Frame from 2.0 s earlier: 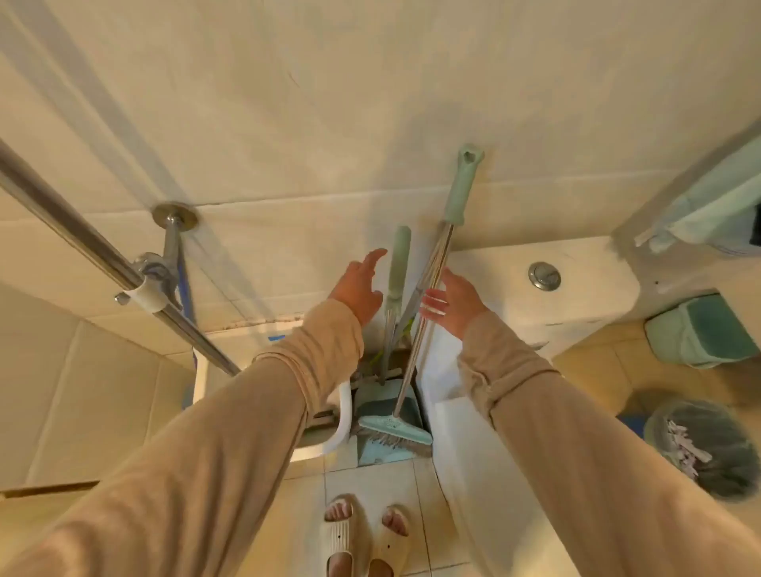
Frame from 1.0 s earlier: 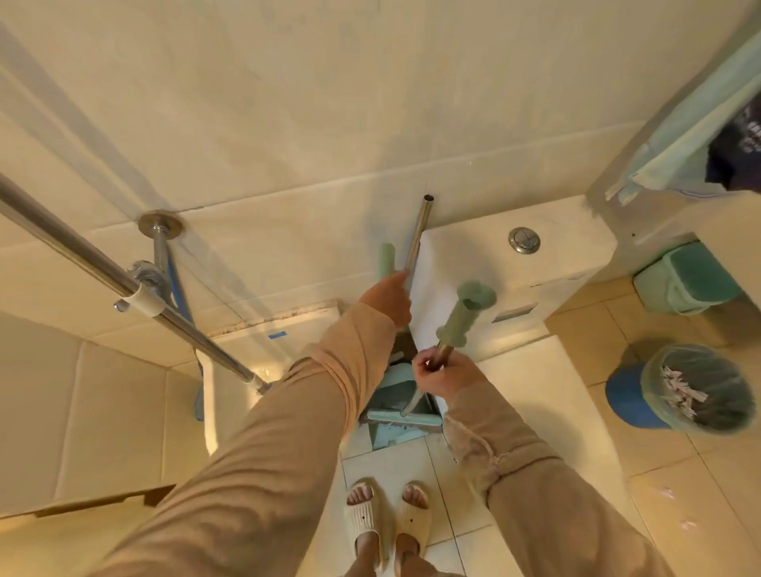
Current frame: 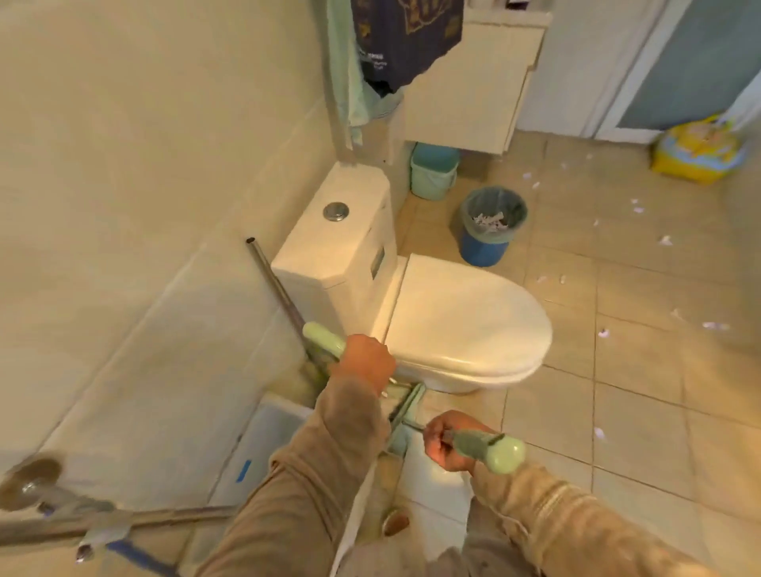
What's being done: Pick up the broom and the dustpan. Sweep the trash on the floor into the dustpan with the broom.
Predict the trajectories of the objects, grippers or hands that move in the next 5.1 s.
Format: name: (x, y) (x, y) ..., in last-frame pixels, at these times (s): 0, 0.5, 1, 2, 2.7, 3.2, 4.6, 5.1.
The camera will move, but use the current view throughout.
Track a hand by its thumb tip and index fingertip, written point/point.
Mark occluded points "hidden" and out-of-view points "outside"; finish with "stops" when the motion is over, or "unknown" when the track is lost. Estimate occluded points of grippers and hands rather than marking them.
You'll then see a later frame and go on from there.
green broom with metal pole: (435, 433) (528, 546) outside outside outside outside hidden outside
green long-handled dustpan: (397, 422) (458, 482) outside outside (741, 546) (724, 541) (748, 509) (743, 503)
left hand: (369, 368)/(369, 360) (470, 433)/(465, 419) (664, 563)/(636, 527) outside/(738, 521) outside/(719, 474) outside/(721, 464) (757, 451)/(709, 431) (760, 460)/(709, 439)
right hand: (429, 436)/(435, 431) (537, 562)/(544, 564) outside outside outside outside unknown

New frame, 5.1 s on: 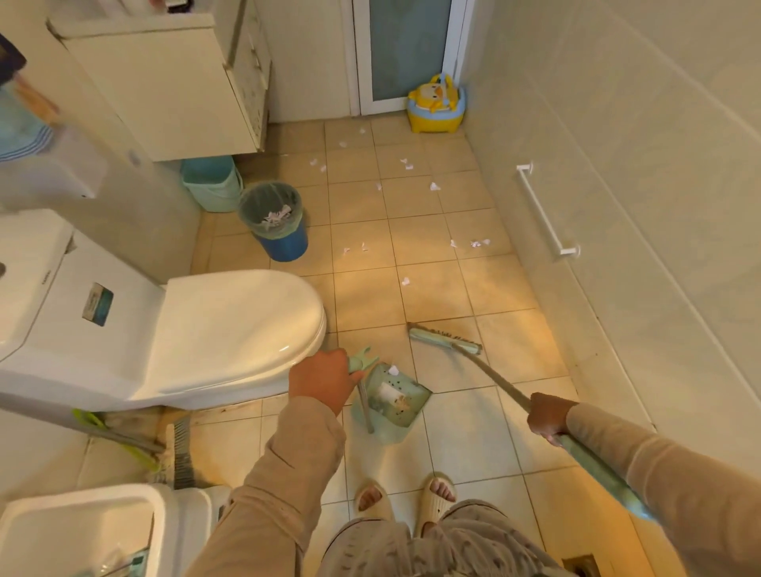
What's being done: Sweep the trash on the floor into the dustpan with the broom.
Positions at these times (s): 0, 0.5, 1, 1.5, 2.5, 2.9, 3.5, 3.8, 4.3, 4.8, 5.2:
green broom with metal pole: (521, 400) (513, 435) (560, 334) (561, 258) (518, 187) (543, 208) (502, 179) (470, 137) (429, 107) (450, 127) (451, 104)
green long-handled dustpan: (385, 399) (383, 373) (446, 311) (462, 261) (453, 214) (448, 216) (429, 204) (416, 175) (406, 155) (397, 150) (396, 153)
left hand: (361, 365)/(338, 362) (366, 329)/(344, 327) (408, 291)/(384, 297) (421, 244)/(397, 258) (414, 205)/(393, 219) (409, 203)/(389, 216) (389, 183)/(371, 197) (383, 166)/(367, 181) (376, 154)/(363, 169) (372, 143)/(360, 159) (364, 147)/(352, 163)
right hand: (547, 434)/(547, 429) (540, 472)/(531, 461) (571, 361)/(578, 351) (571, 278)/(576, 271) (524, 197)/(529, 186) (558, 216)/(560, 205) (515, 188)/(522, 175) (480, 147)/(484, 137) (441, 114)/(448, 109) (460, 132)/(462, 120) (465, 105)/(465, 93)

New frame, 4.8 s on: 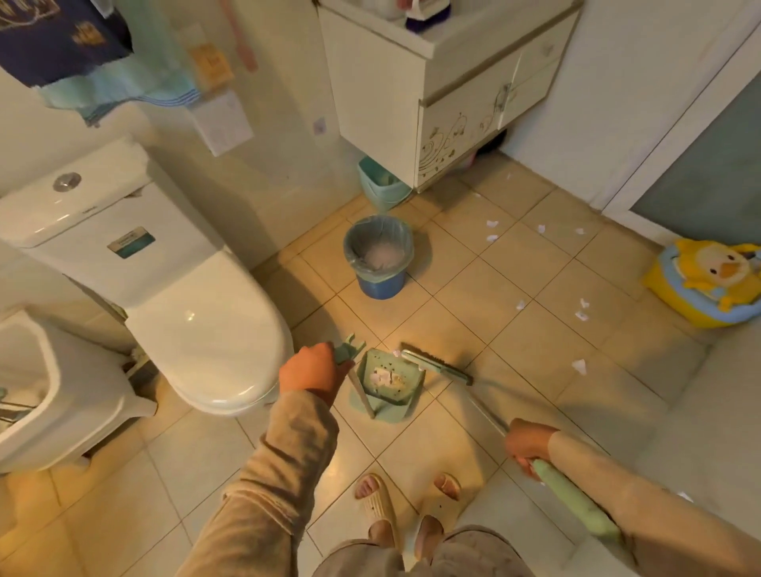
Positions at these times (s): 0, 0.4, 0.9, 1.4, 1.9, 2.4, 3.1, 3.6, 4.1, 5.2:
green broom with metal pole: (499, 427) (537, 403) (491, 407) (556, 449) (577, 458) (521, 560) outside outside (524, 568) (607, 497)
green long-handled dustpan: (383, 385) (379, 387) (381, 396) (411, 382) (481, 358) (471, 419) (492, 455) (488, 455) (479, 425) (526, 369)
left hand: (352, 353)/(329, 354) (336, 350)/(316, 349) (326, 373)/(307, 371) (369, 333)/(351, 327) (455, 319)/(442, 307) (490, 361)/(485, 343) (509, 389)/(502, 363) (509, 376)/(491, 356) (490, 364)/(478, 340) (526, 325)/(505, 307)
right hand: (513, 446)/(515, 446) (563, 424)/(566, 420) (498, 430)/(493, 433) (576, 479)/(577, 469) (566, 485)/(573, 483) outside outside outside outside (586, 531)/(594, 534)

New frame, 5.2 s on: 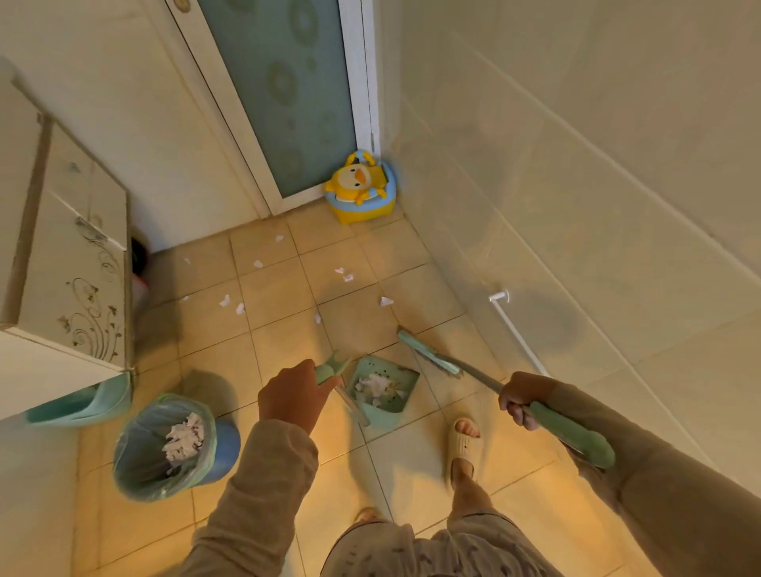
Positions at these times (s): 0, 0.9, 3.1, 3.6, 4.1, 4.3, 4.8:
green broom with metal pole: (492, 384) (469, 228) (412, 172) (401, 154) (351, 168) (346, 184) (380, 203)
green long-handled dustpan: (376, 390) (381, 278) (365, 207) (362, 212) (344, 245) (338, 249) (341, 254)
left hand: (337, 370)/(310, 376) (337, 260)/(320, 276) (340, 203)/(331, 219) (321, 211)/(311, 227) (312, 252)/(303, 270) (308, 259)/(300, 279) (302, 260)/(293, 277)
right hand: (511, 413)/(517, 417) (483, 242)/(484, 237) (437, 170)/(443, 176) (413, 155)/(414, 142) (365, 179)/(366, 170) (363, 190)/(367, 181) (396, 199)/(392, 192)

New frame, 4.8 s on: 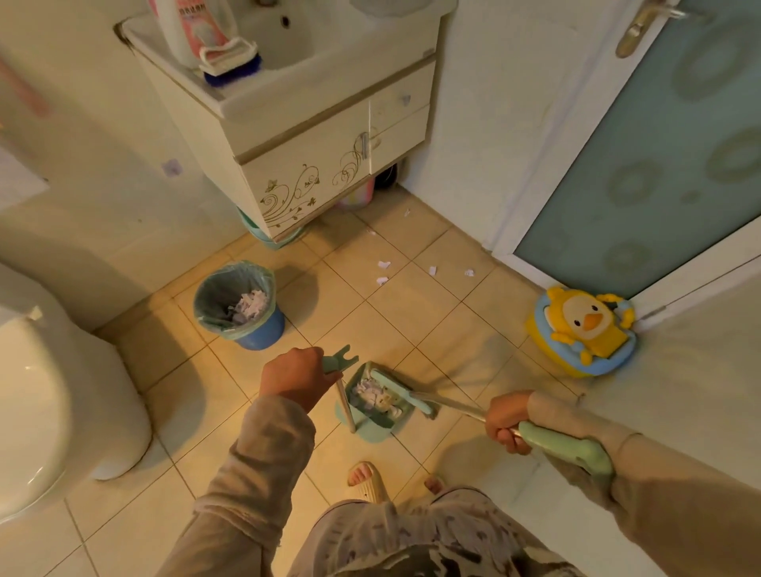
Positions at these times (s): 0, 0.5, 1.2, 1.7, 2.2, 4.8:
green broom with metal pole: (478, 415) (486, 426) (553, 365) (616, 307) (606, 233) (604, 205)
green long-handled dustpan: (373, 402) (368, 392) (442, 334) (507, 287) (515, 233) (531, 218)
left hand: (339, 364)/(321, 362) (335, 368)/(317, 370) (400, 314)/(379, 321) (464, 273)/(443, 284) (480, 214)/(461, 224) (504, 209)/(491, 223)
right hand: (498, 434)/(499, 429) (500, 453)/(509, 448) (557, 389)/(569, 387) (622, 331)/(644, 318) (621, 256)/(640, 242) (636, 216)/(643, 202)

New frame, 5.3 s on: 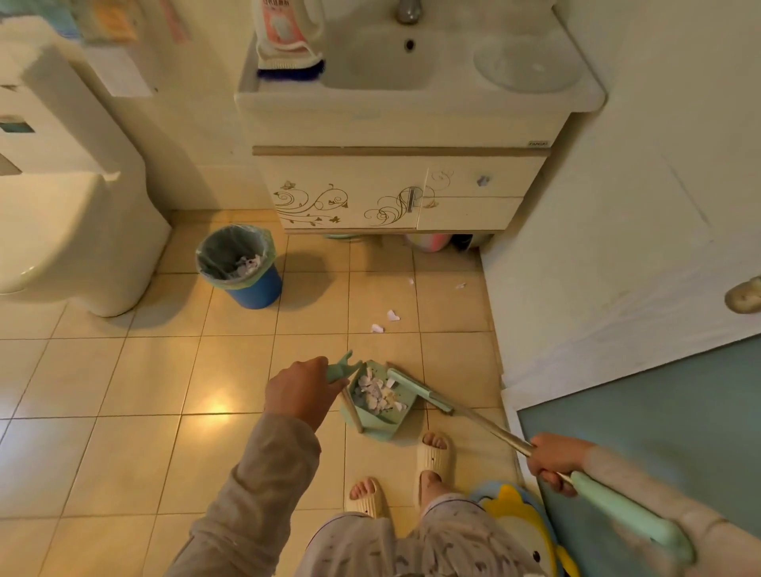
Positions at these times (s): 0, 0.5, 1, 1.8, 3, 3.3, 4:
green broom with metal pole: (514, 441) (519, 320) (476, 316) (499, 349) (530, 240) (506, 267) (525, 236)
green long-handled dustpan: (375, 399) (399, 339) (385, 331) (380, 341) (433, 260) (426, 256) (420, 258)
left hand: (346, 370)/(326, 373) (358, 323)/(340, 330) (342, 310)/(323, 320) (343, 315)/(329, 321) (403, 239)/(385, 245) (397, 231)/(380, 236) (386, 229)/(368, 236)
right hand: (539, 469)/(542, 468) (545, 339)/(548, 332) (493, 332)/(498, 335) (521, 368)/(522, 362) (538, 253)/(543, 248) (520, 290)/(524, 283) (543, 254)/(544, 243)

